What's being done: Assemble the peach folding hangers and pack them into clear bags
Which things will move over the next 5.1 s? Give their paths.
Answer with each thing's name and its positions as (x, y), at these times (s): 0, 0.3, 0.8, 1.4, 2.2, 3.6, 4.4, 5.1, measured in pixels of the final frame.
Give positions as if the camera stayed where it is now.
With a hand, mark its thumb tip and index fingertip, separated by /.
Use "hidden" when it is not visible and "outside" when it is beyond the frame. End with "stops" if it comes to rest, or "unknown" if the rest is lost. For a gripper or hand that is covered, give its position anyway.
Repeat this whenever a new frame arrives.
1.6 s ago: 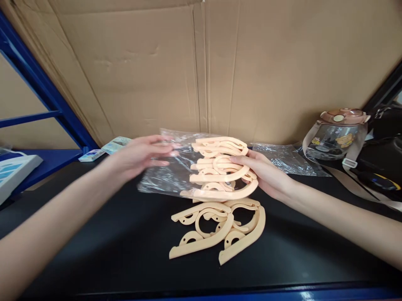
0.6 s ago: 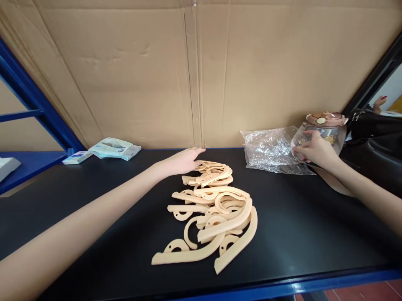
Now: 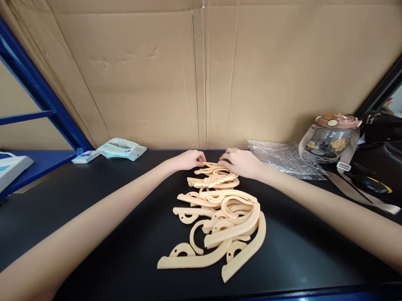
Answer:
peach folding hanger: (214, 169) (220, 159) (241, 146) (239, 139) (203, 135) (209, 132) (243, 146) (212, 122)
peach hanger hook: hidden hidden hidden hidden hidden hidden (215, 143) (214, 154)
left hand: (209, 159)/(209, 157) (212, 143)/(213, 143) (211, 127)/(213, 137) (205, 132)/(212, 144) (207, 133)/(206, 139) (203, 121)/(209, 129) (217, 132)/(216, 142) (208, 121)/(211, 134)
right hand: (220, 162)/(221, 165) (212, 142)/(216, 148) (222, 131)/(216, 133) (244, 111)/(241, 103) (222, 134)/(218, 134) (208, 128)/(207, 140) (225, 132)/(222, 137) (240, 116)/(241, 115)

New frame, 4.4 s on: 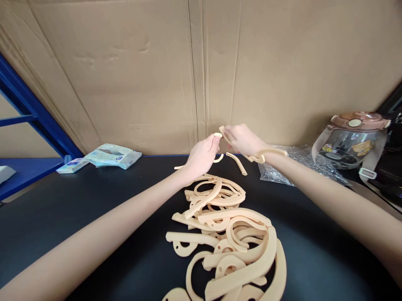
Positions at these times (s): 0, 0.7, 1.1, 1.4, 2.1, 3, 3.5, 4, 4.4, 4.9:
peach folding hanger: (251, 154) (213, 125) (217, 134) (222, 147) (223, 151) (239, 139) (242, 162) hidden hidden hidden
peach folding hanger: (204, 192) (204, 192) (204, 192) (204, 192) (204, 192) (204, 192) (204, 192) (204, 192) (205, 179) (239, 146)
peach hanger hook: (217, 150) (216, 163) stops
short peach hanger end piece: hidden hidden hidden hidden hidden (182, 163) (190, 160) hidden hidden hidden
left hand: (220, 137)/(218, 149) (209, 123)/(213, 139) (207, 137)/(208, 141) (220, 140)/(218, 152) (220, 147)/(216, 145) (196, 152)/(193, 151) (195, 167)/(193, 163) (204, 170)/(201, 171) (201, 165)/(200, 162) (205, 135)/(204, 142)
right hand: (229, 136)/(225, 142) (245, 117)/(246, 116) (225, 138)/(223, 133) (224, 142)/(223, 146) (228, 146)/(222, 147) (239, 139)/(237, 139) (254, 166)/(244, 169) (221, 176)/(210, 168) (209, 167)/(212, 171) (233, 135)/(229, 134)

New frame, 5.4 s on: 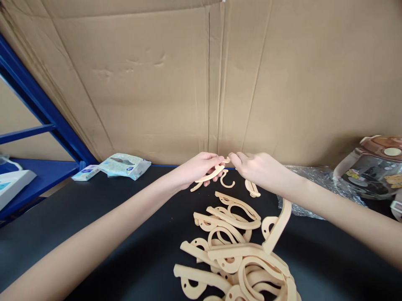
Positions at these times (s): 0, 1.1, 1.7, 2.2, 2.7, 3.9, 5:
peach folding hanger: (276, 196) (236, 162) (216, 158) (221, 167) (217, 170) (215, 179) (245, 166)
curved peach hanger arm: hidden hidden hidden hidden (248, 182) (254, 180) (262, 183)
left hand: (228, 159)/(225, 171) (202, 147)/(221, 171) (216, 158)/(226, 159) (227, 163)/(227, 175) (228, 172)/(227, 182) (219, 154)/(220, 167) (231, 160)/(234, 169)
right hand: (248, 160)/(240, 168) (265, 136)/(265, 137) (246, 173)/(240, 169) (230, 169)/(234, 165) (236, 164)/(231, 174) (249, 162)/(250, 168) (250, 157)/(237, 156)

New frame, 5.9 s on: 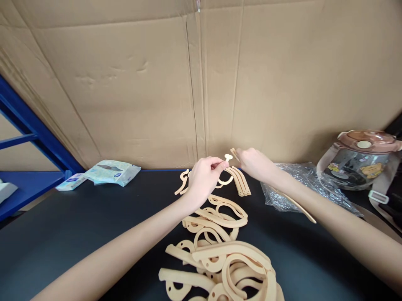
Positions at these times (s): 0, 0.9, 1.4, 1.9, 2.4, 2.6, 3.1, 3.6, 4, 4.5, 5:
peach folding hanger: (276, 192) (217, 154) (219, 167) (238, 148) (241, 173) (240, 175) (239, 185) stops
peach folding hanger: (229, 212) (229, 212) (229, 212) (229, 212) (229, 212) (229, 212) (229, 212) (226, 211) (231, 195) (255, 196) (263, 188)
peach hanger hook: (225, 170) (211, 180) stops
short peach hanger end piece: hidden hidden hidden (177, 172) (182, 180) (183, 181) (187, 178) (184, 177) hidden hidden hidden
left hand: (225, 161)/(226, 169) (209, 155)/(212, 162) (219, 162)/(221, 176) (186, 157)/(185, 161) (190, 171)/(187, 170) (189, 170)/(183, 172) (192, 187)/(188, 179) (209, 204)/(209, 202) (218, 173)/(218, 176) (222, 158)/(218, 171) (217, 167)/(211, 175)
right hand: (238, 162)/(234, 163) (234, 158)/(236, 157) (230, 172)/(224, 173) (236, 146)/(237, 148) (255, 177)/(255, 182) (257, 183)/(256, 189) (252, 185)/(250, 191) (222, 201)/(228, 203) (222, 171)/(226, 174) (229, 157)/(225, 160) (230, 158)/(224, 158)

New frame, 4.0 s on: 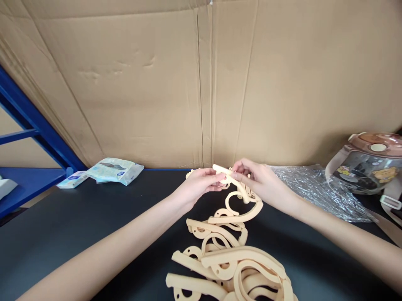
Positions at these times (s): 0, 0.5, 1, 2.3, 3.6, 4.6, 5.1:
peach folding hanger: (242, 196) (269, 198) (274, 190) (221, 161) (205, 176) (279, 195) (241, 163)
peach hanger hook: hidden hidden hidden hidden hidden (228, 173) (217, 177)
left hand: (227, 173)/(226, 177) (232, 158)/(228, 172) (226, 167)/(220, 176) (227, 165)/(235, 173) (222, 151)/(212, 170) (231, 169)/(234, 173) (221, 163)/(219, 167)
right hand: (232, 172)/(234, 175) (239, 157)/(234, 160) (238, 158)/(232, 158) (243, 157)/(238, 156) (247, 163)/(251, 166) (244, 160)/(240, 166) (258, 140)/(252, 144)

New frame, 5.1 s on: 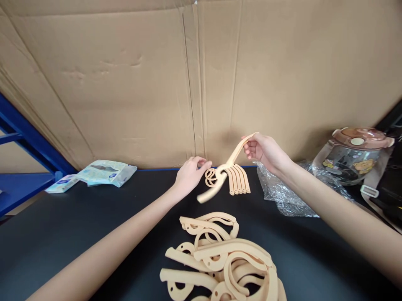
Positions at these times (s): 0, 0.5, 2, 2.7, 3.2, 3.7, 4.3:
peach folding hanger: (231, 161) (225, 162) (259, 183) (270, 190) (260, 187) (251, 179) (247, 177)
left hand: (212, 161)/(211, 166) (220, 164)/(219, 173) (199, 190)/(195, 182) (192, 223)/(196, 221) (199, 221)/(197, 219) (205, 221)/(198, 221) (208, 225)/(195, 222)
right hand: (247, 138)/(241, 142) (226, 161)/(231, 161) (250, 171)/(250, 177) (252, 173)/(257, 173) (248, 169)/(249, 175) (242, 169)/(244, 164) (285, 186)/(281, 181)

